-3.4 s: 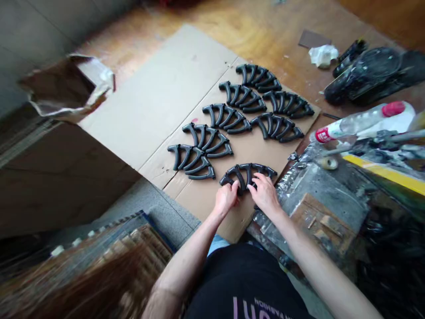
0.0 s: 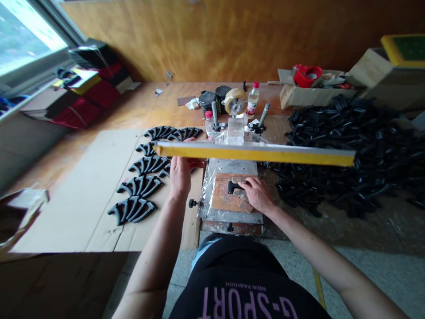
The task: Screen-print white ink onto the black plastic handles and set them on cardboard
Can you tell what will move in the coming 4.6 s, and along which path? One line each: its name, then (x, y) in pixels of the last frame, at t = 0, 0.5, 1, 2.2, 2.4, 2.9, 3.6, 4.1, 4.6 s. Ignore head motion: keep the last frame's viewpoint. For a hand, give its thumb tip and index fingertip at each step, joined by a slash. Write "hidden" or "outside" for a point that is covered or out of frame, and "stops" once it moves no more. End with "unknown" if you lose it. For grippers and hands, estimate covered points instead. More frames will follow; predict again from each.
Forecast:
screen printing frame with yellow edge: (246, 152) (234, 188) (233, 188) (243, 140) (243, 140) (243, 140) (235, 189) stops
small squeegee: (236, 131) (235, 164) (233, 188) (237, 123) (237, 123) (237, 123) (237, 123) (235, 180) (239, 198)
black plastic handle: (235, 187) hidden hidden (211, 194) (181, 187) (184, 199) stops
left hand: (178, 146)/(195, 146) (207, 190)/(205, 183) (207, 189)/(206, 184) (214, 192)/(217, 199) (188, 190)/(187, 197) (187, 186)/(183, 194) (192, 175)/(201, 177) (207, 193)/(206, 187) (207, 193)/(205, 187)
right hand: (249, 188)/(243, 183) (235, 170)/(232, 164) (242, 189)/(237, 190) (242, 192)/(242, 195) (279, 175)/(285, 179) (291, 180)/(295, 177) unknown

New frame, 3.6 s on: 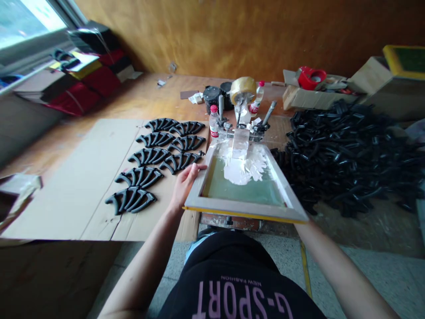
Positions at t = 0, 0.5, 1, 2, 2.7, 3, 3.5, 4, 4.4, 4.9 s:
screen printing frame with yellow edge: (242, 180) (235, 181) (235, 181) (257, 128) (257, 128) (264, 128) (236, 181) (235, 181) (236, 180) (266, 123)
small squeegee: (240, 144) (236, 175) (240, 191) hidden hidden hidden (240, 156) (244, 184) (240, 171) hidden
black plastic handle: hidden hidden hidden (216, 192) (182, 194) (181, 193) (176, 189) stops
black plastic handle: hidden hidden hidden hidden (279, 172) (237, 181) hidden hidden hidden (171, 198)
left hand: (198, 165)/(206, 168) (209, 186)/(207, 180) (209, 186)/(207, 180) (222, 191)/(228, 197) (189, 184)/(183, 194) (187, 125)/(204, 139) (209, 185)/(205, 177) (209, 185)/(208, 179) (209, 184)/(206, 176) (191, 130)/(201, 129)

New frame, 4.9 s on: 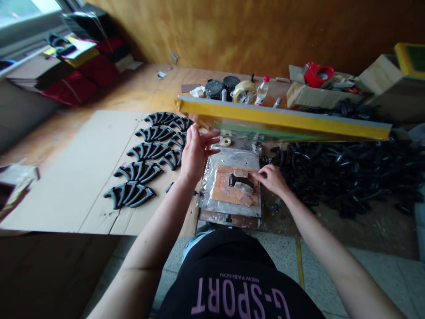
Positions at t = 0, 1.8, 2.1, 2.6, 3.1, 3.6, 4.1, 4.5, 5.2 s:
screen printing frame with yellow edge: (272, 121) (239, 180) (237, 180) (236, 179) (239, 180) (270, 130) stops
small squeegee: hidden (243, 149) (242, 154) (244, 181) (245, 149) (252, 114) stops
black plastic handle: hidden hidden hidden hidden hidden (239, 180) (166, 205) (168, 198) (167, 199)
black plastic handle: hidden hidden hidden hidden hidden hidden (281, 185) (277, 185) (236, 180)
left hand: (194, 126)/(204, 125) (201, 181)/(205, 178) (208, 187)/(205, 178) (209, 188)/(207, 183) (204, 180)/(203, 172) (205, 146)/(214, 146) (172, 200)/(178, 205) (177, 193)/(177, 205) (192, 124)/(208, 128)
right hand: (258, 173)/(264, 174) (271, 180)/(266, 178) (246, 157)/(248, 142) (246, 184)/(242, 187) (246, 152)/(246, 136) (246, 182)/(250, 183) (286, 184)/(279, 183) (276, 180)/(274, 179) (238, 183)/(233, 180)

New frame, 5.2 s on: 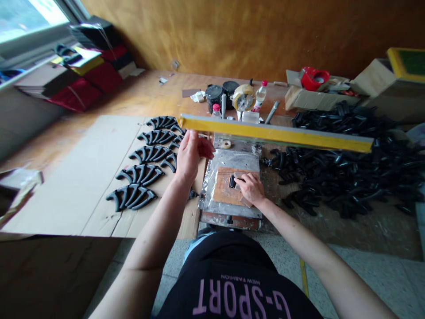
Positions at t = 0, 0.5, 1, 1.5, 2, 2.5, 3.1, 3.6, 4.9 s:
screen printing frame with yellow edge: (268, 135) (238, 180) (237, 180) (237, 181) (269, 128) (253, 132) (253, 132) (253, 132) (239, 182)
small squeegee: (250, 118) (243, 153) (244, 187) (240, 158) hidden hidden hidden (250, 123) (250, 123)
black plastic handle: (188, 185) (188, 185) (188, 185) (188, 185) (188, 185) (188, 185) (191, 179) (195, 177) (195, 177)
black plastic handle: (181, 189) (181, 189) (181, 189) (181, 189) (181, 189) (181, 189) (184, 181) (188, 177) (188, 177)
black plastic handle: (174, 195) (174, 195) (174, 195) (174, 195) (174, 195) (174, 195) (176, 184) (181, 178) (181, 178)
black plastic handle: (169, 201) (168, 201) (168, 201) (168, 201) (168, 201) (168, 201) (171, 189) (173, 181) (173, 181)
black plastic handle: (236, 182) hidden hidden hidden (239, 181) (188, 203) (164, 197) (167, 186) (167, 186)
left hand: (194, 127)/(208, 131) (209, 186)/(206, 178) (210, 187)/(208, 181) (208, 183)/(204, 176) (196, 129)/(206, 128) (190, 200)/(197, 206) (176, 193)/(180, 201) (179, 197)/(175, 202) (210, 181)/(204, 171)
right hand: (239, 185)/(233, 181) (254, 160)/(255, 148) (244, 190)/(242, 192) (238, 164)/(235, 150) (247, 184)/(251, 182) (197, 207)/(199, 207) (180, 190)/(193, 188) (221, 183)/(217, 182) (262, 157)/(264, 145)

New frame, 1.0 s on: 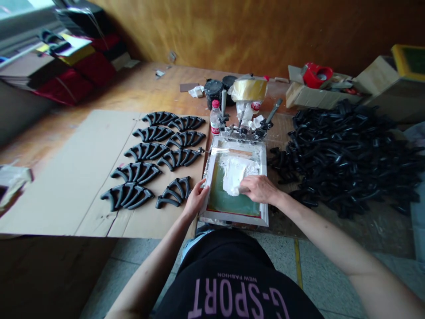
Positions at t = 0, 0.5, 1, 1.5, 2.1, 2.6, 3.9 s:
screen printing frame with yellow edge: (236, 180) (237, 181) (274, 129) (255, 132) (255, 132) (255, 132) (238, 182)
small squeegee: (244, 189) (241, 158) hidden hidden hidden (250, 121) (250, 121)
black plastic handle: (188, 184) (188, 184) (188, 184) (188, 184) (190, 178) (194, 176) (194, 176)
black plastic handle: (181, 187) (181, 187) (181, 187) (181, 187) (181, 180) (186, 176) (186, 176)
black plastic handle: (174, 192) (174, 192) (174, 192) (174, 192) (174, 183) (178, 177) (178, 177)
black plastic handle: (167, 201) (167, 201) (167, 201) (167, 201) (169, 188) (171, 180) (171, 180)
black plastic handle: hidden hidden (239, 181) (187, 204) (161, 196) (165, 186) (165, 186)
left hand: (208, 187)/(206, 180) (207, 184)/(203, 175) (194, 128)/(205, 127) (188, 201)/(195, 206) (173, 192)/(178, 200) (177, 197)/(173, 201) (209, 181)/(203, 170)
right hand: (244, 190)/(241, 192) (238, 164)/(235, 150) (246, 184)/(250, 181) (195, 208)/(197, 207) (177, 189)/(191, 187) (220, 183)/(216, 181) (263, 156)/(265, 144)

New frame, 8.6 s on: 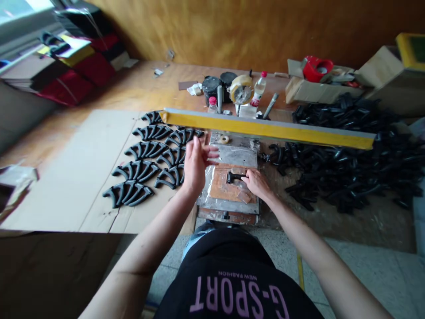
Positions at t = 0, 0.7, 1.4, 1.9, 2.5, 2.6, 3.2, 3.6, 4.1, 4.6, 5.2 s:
screen printing frame with yellow edge: (260, 130) (260, 130) (251, 155) (233, 176) (233, 176) (233, 176) (260, 121) (260, 121) (260, 121) (267, 122) (233, 177)
small squeegee: (248, 112) (248, 112) (248, 112) (233, 160) (235, 180) (232, 161) (245, 110) hidden hidden hidden (235, 164)
black plastic handle: (236, 177) (170, 207) (165, 206) stops
black plastic handle: hidden (281, 153) (235, 178) hidden hidden hidden (235, 178) (200, 195) (166, 207) stops
black plastic handle: hidden hidden hidden hidden hidden hidden hidden hidden (275, 167) (234, 178) hidden
left hand: (200, 140)/(212, 142) (175, 205)/(174, 216) (185, 128)/(203, 138) (206, 181)/(204, 172) (207, 181)/(204, 173) (206, 179)/(203, 171) (199, 143)/(207, 142) (201, 192)/(206, 196) (175, 207)/(171, 215) (172, 118)/(195, 118) (206, 185)/(203, 176)
right hand: (242, 179)/(245, 180) (279, 156)/(282, 154) (245, 180)/(241, 177) (235, 166)/(234, 165) (235, 183)/(231, 183) (232, 169)/(228, 162) (244, 180)/(238, 172) (234, 186)/(227, 187) (278, 170)/(272, 164) (239, 180)/(233, 178) (237, 167)/(235, 167)

